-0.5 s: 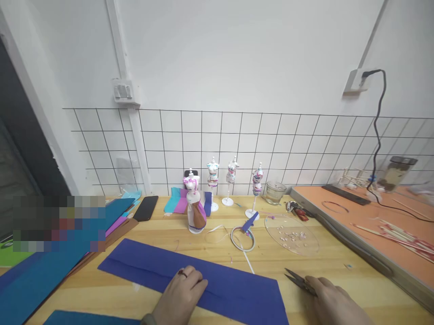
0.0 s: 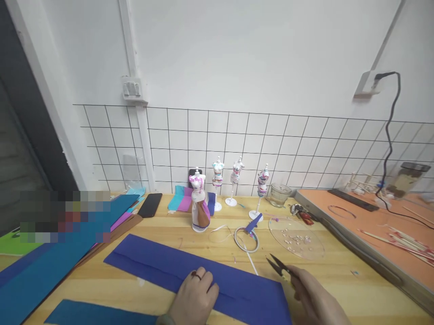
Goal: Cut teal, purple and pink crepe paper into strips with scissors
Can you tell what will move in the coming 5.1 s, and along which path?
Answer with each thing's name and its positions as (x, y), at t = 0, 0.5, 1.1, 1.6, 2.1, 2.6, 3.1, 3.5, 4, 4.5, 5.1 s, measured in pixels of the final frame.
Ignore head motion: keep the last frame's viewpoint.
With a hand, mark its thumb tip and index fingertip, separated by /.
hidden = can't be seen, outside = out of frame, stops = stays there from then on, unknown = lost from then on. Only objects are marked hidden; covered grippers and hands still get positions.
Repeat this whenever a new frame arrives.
purple crepe paper sheet: (199, 275) (192, 274) (192, 275) (195, 277) (193, 280) (191, 284) (191, 283) (194, 284) stops
yellow and black thread snips: (285, 273) (267, 281) (242, 292) (242, 296) (245, 296) (260, 284) (260, 296) (262, 284) (270, 294) (265, 295) (268, 292)
left hand: (208, 291)/(213, 293) (210, 288)/(214, 294) (211, 286)/(215, 294) (196, 280)/(199, 284) (184, 276)/(184, 282) (195, 291)/(203, 290) (203, 294)/(206, 296) (200, 289)/(204, 299) (204, 287)/(208, 300) (207, 287)/(209, 297) (208, 282)/(209, 290)

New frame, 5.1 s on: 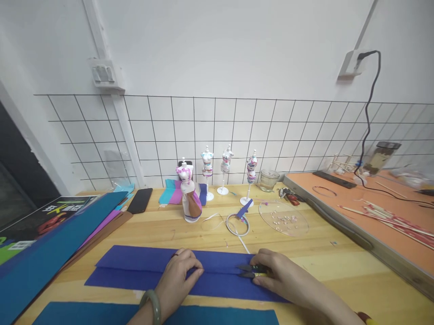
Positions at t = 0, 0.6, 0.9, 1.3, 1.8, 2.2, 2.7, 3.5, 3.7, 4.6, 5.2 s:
yellow and black thread snips: (256, 271) (252, 275) (249, 275) (246, 276) (248, 277) (247, 276) (246, 274) (246, 273) (246, 272) (245, 270) (239, 274)
right hand: (258, 279)/(250, 273) (253, 281)/(245, 275) (249, 281)/(242, 276) (246, 280)/(240, 277) (246, 280)/(241, 279) (245, 280)/(242, 280) (245, 277)/(243, 281) (244, 274)/(243, 280) (244, 273)/(245, 281) (245, 274)/(249, 285) (238, 276)/(236, 281)

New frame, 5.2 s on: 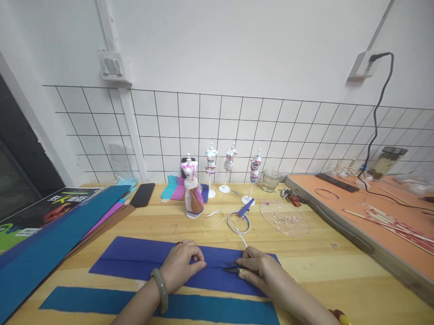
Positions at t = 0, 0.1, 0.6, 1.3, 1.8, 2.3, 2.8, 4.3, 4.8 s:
yellow and black thread snips: (239, 270) (239, 269) (240, 269) (236, 270) (233, 270) (233, 269) (229, 268) stops
right hand: (239, 272)/(237, 276) (239, 272)/(236, 277) (238, 270)/(237, 277) (235, 272)/(230, 273) (233, 273)/(228, 275) (233, 270)/(230, 277) (230, 273)/(226, 275) (226, 271)/(222, 274) (228, 276)/(224, 274)

